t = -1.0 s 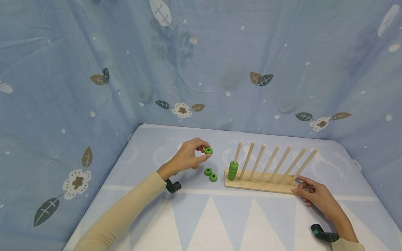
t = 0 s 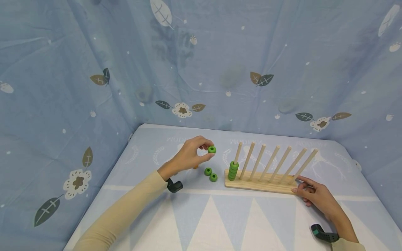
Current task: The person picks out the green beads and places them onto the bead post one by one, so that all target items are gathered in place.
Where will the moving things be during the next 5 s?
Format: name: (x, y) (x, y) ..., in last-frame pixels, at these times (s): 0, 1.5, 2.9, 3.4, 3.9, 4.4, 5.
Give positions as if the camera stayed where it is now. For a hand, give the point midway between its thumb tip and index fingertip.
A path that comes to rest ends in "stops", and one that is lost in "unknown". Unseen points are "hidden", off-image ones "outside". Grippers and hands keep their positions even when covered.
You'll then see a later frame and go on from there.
green wooden bead: (212, 149) (218, 146) (224, 142) (226, 142) (229, 141) (232, 140) (237, 139)
left hand: (212, 152) (218, 148) (224, 145) (227, 144) (230, 142) (233, 141) (237, 142)

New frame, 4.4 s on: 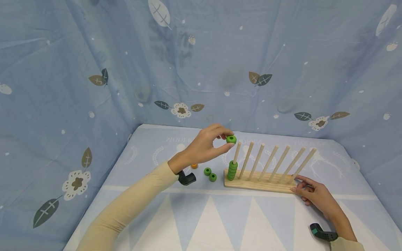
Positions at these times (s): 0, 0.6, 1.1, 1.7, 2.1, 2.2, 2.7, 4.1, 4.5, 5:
green wooden bead: (231, 139) (235, 139) (239, 140) (240, 142) (235, 160) stops
left hand: (232, 141) (236, 141) (240, 143) (240, 145) (238, 145) (237, 146) (230, 150) (217, 165) (212, 167) (208, 170)

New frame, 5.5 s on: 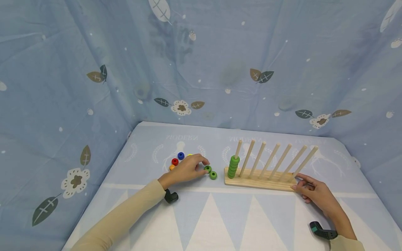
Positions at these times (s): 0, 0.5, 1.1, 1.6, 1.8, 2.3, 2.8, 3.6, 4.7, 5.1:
green wooden bead: (208, 169) (208, 169) (208, 169) (208, 170) (207, 169) (207, 168) (208, 167) (208, 164) (211, 158) (213, 156)
left hand: (206, 169) (206, 170) (207, 171) (207, 171) (207, 172) (207, 171) (207, 170) (208, 166) (212, 160) (213, 157)

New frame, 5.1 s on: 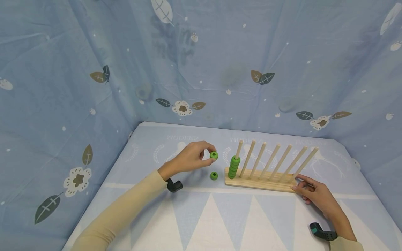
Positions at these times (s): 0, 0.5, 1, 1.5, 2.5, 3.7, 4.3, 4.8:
green wooden bead: (214, 155) (214, 153) (216, 150) (219, 147) (224, 143) (231, 138) (235, 138) (239, 138)
left hand: (214, 157) (214, 154) (216, 151) (219, 148) (224, 145) (231, 140) (235, 140) (239, 140)

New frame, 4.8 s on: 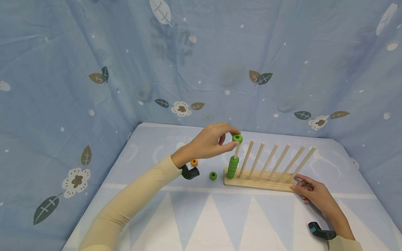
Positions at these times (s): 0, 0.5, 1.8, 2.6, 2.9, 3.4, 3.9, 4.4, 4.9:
green wooden bead: (237, 138) (239, 140) (236, 155) stops
left hand: (237, 140) (239, 142) (222, 154) (217, 165) (215, 167) (213, 170) (213, 173) (213, 176) (213, 178)

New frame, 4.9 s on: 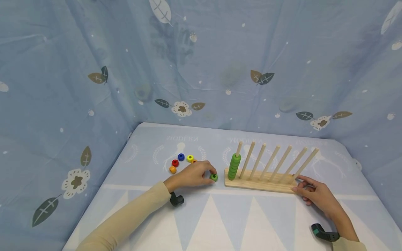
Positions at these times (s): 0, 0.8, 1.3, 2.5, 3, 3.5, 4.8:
green wooden bead: (214, 177) (214, 178) (214, 178) (212, 171) (211, 167) (212, 165) (215, 158)
left hand: (214, 179) (215, 180) (215, 180) (212, 173) (212, 169) (213, 167) (215, 160)

